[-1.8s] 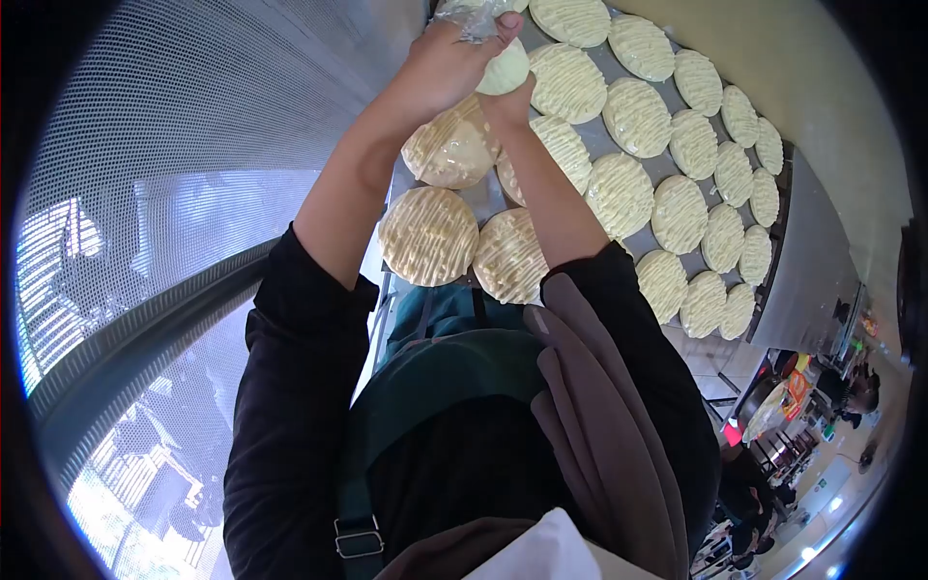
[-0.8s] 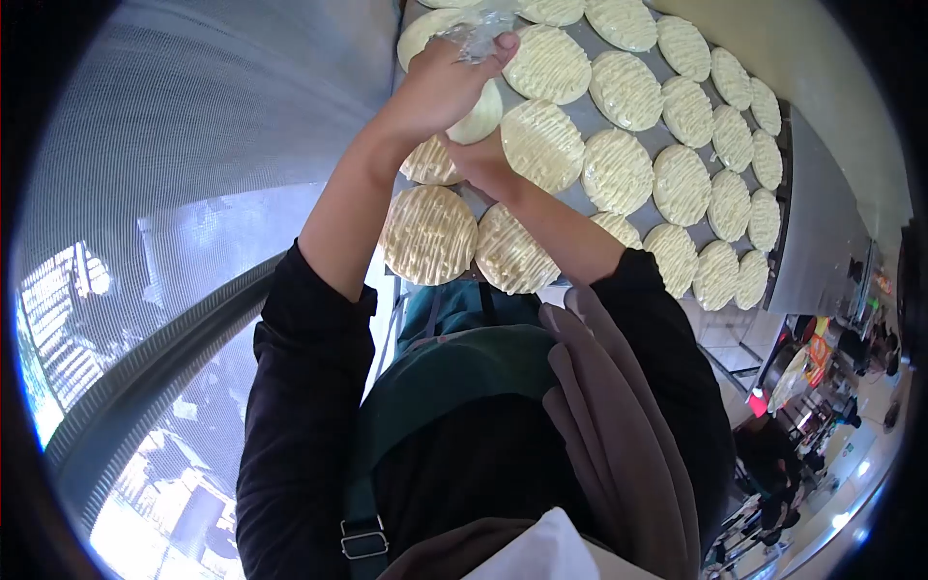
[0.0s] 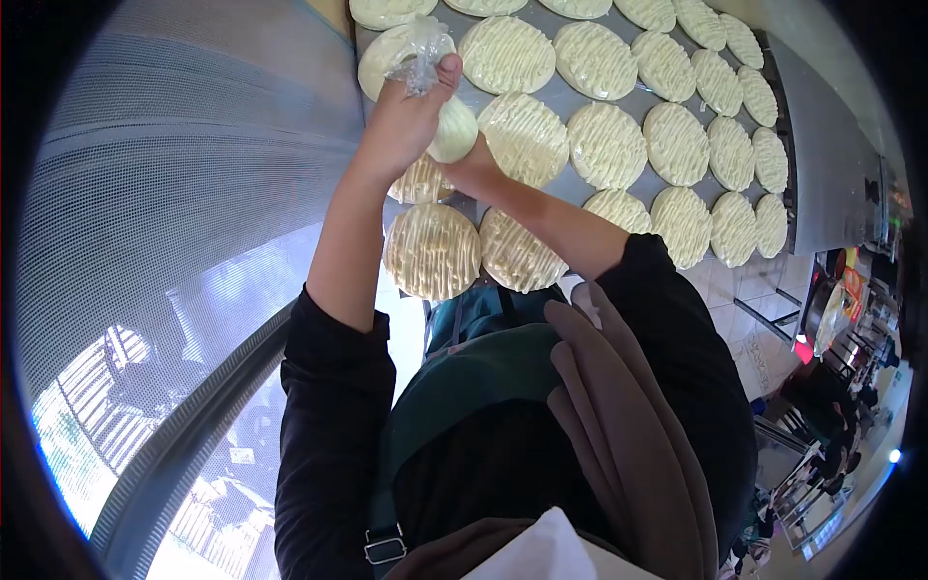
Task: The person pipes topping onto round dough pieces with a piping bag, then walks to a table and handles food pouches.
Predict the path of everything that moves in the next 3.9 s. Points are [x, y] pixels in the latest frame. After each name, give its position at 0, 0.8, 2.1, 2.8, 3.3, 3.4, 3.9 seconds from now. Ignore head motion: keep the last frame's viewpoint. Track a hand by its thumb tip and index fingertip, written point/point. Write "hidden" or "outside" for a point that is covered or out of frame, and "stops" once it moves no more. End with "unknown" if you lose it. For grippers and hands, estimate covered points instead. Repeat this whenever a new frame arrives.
piping bag of pale yellow topping: [451, 126] [411, 3] outside outside outside [417, 12] [438, 0]
left hand: [456, 55]/[456, 68] outside outside outside outside outside outside
right hand: [426, 145]/[431, 121] [379, 47]/outside [363, 10]/outside [392, 6]/outside [404, 9]/outside [391, 27]/[395, 11] [410, 27]/[419, 3]

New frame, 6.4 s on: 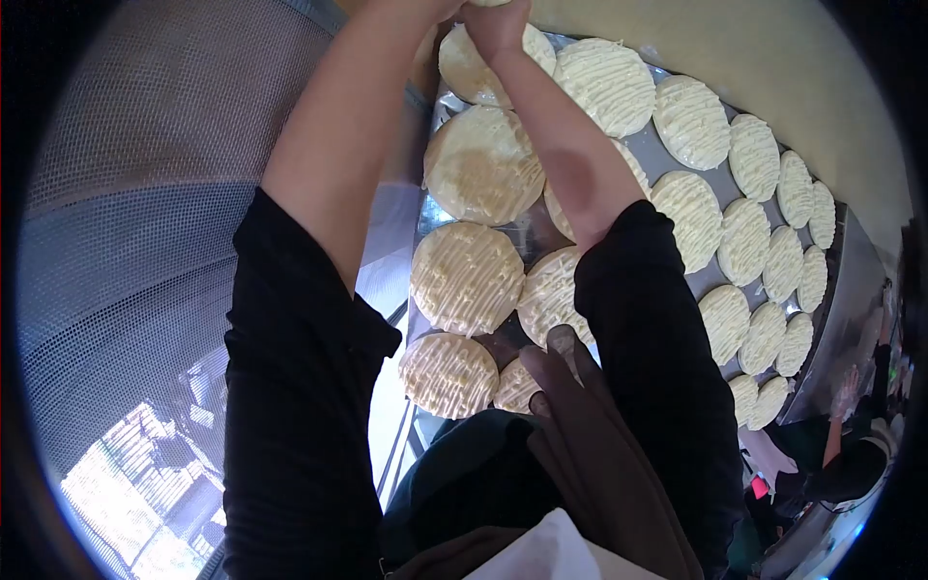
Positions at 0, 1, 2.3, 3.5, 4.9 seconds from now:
piping bag of pale yellow topping: [490, 3] [524, 10] [569, 20] [684, 151] outside
left hand: outside outside outside [839, 128]/[753, 84] outside
right hand: outside [483, 7]/outside [524, 32]/[535, 11] [602, 184]/[662, 82] [725, 563]/[736, 572]

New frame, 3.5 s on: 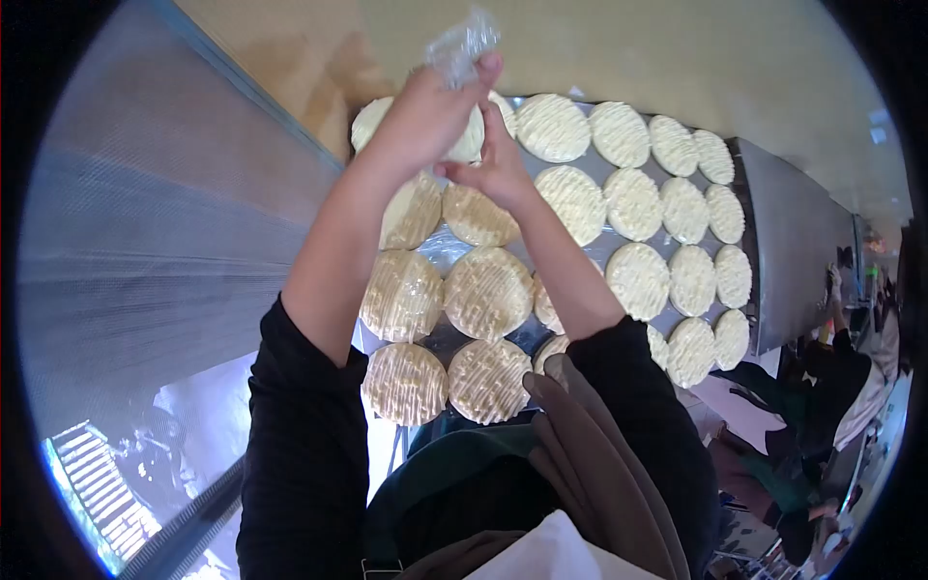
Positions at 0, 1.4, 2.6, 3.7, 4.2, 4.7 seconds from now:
piping bag of pale yellow topping: [464, 130] [719, 458] outside outside outside outside
left hand: [501, 60]/[486, 74] [729, 531]/[749, 523] outside [652, 445]/[652, 436] [677, 458]/[678, 452] [698, 484]/[696, 480]
right hand: [436, 171]/[461, 102] [751, 486]/[766, 486] outside outside outside outside

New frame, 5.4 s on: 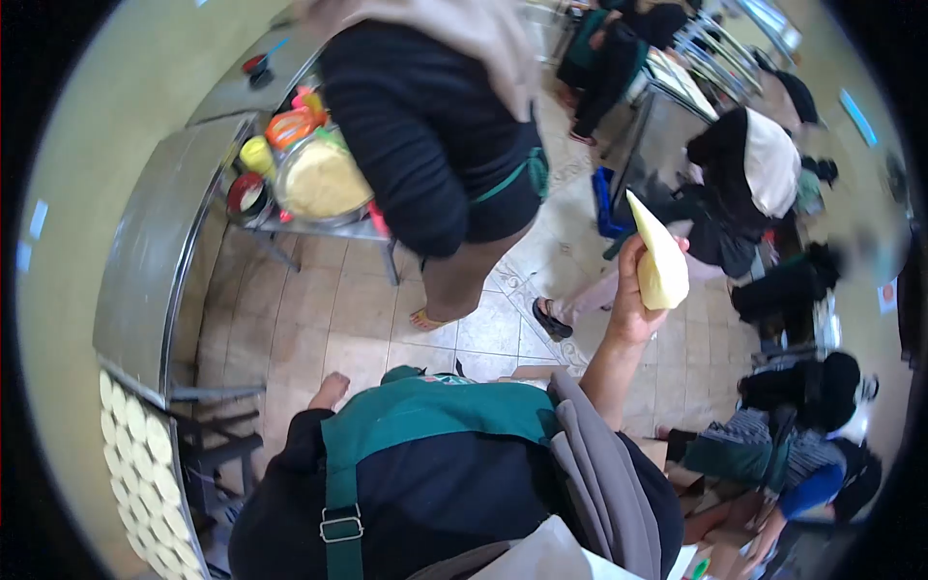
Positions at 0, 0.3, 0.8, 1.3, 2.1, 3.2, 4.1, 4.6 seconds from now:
piping bag of pale yellow topping: [660, 262] [549, 232] [422, 191] [392, 201] [388, 205] [394, 203] [394, 203] hidden
left hand: [346, 384]/[345, 387] [335, 400]/[333, 404] [320, 418]/[319, 418] [290, 379]/[288, 380] [257, 314]/[253, 313] [247, 285]/[240, 281] [407, 120]/[399, 113] [422, 133]/[407, 113]
right hand: [680, 263]/[685, 246] [573, 221]/[565, 204] [444, 177]/[425, 169] [401, 180]/[392, 185] [385, 192]/[393, 197] [440, 250]/[445, 251] [564, 227]/[563, 232] [579, 173]/[581, 177]

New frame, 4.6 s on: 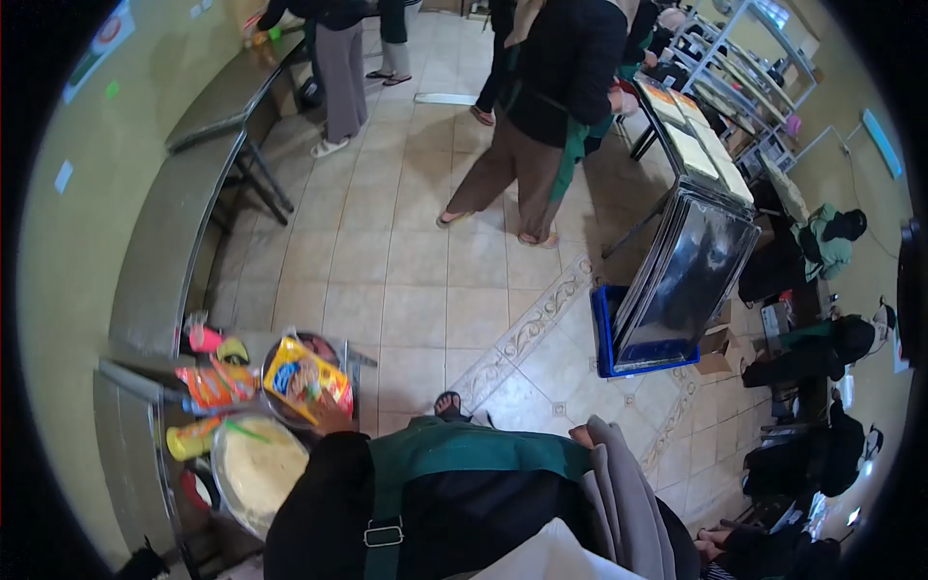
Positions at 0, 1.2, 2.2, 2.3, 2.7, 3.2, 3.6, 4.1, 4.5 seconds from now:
flat yellow mayonnaise pouch with red top: [307, 380] [366, 86] [403, 18] [410, 12] outside outside outside outside [557, 8]
left hand: [348, 415]/[318, 392] [357, 86]/[359, 89] [388, 9]/[377, 4] [394, 11]/[383, 9] outside/[449, 2] outside outside outside [547, 11]/[550, 14]
right hand: [571, 424]/[572, 427] [409, 87]/[402, 75] [414, 20]/[413, 22] [420, 16]/[419, 18] [460, 0]/[459, 2] outside outside [550, 23]/[553, 23] [557, 30]/[559, 31]

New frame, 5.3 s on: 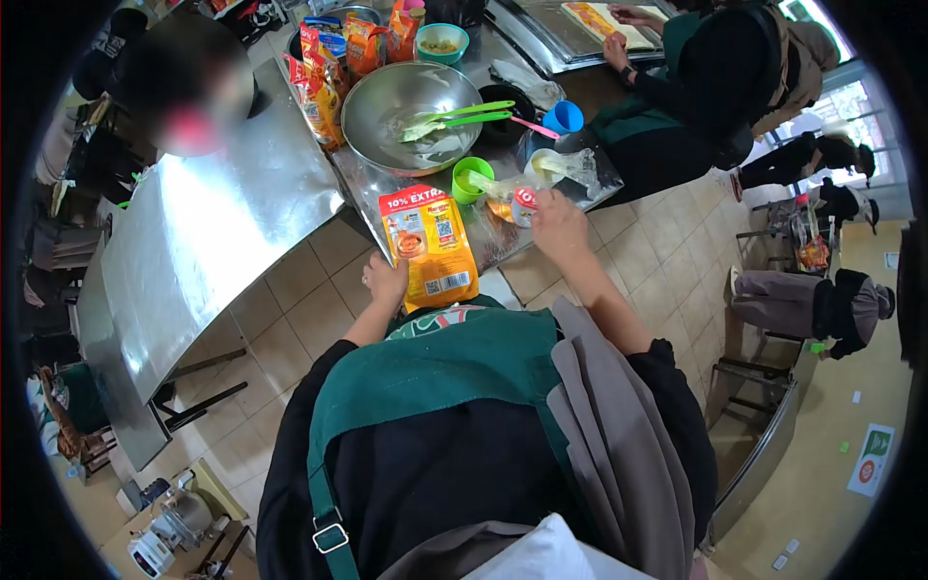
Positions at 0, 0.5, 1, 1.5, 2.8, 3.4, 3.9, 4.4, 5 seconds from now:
crumpled yellow mayonnaise pouch with red top: [515, 204] [505, 226] [449, 204] [458, 199] hidden hidden [302, 15] [278, 15] [297, 20]
left hand: [402, 260]/[381, 254] [456, 218]/[470, 232] [386, 178]/[401, 187] [402, 185]/[427, 204] unknown
right hand: [538, 215]/[540, 203] [547, 225]/[552, 212] [485, 182]/[514, 189] [473, 135]/[499, 138] unknown

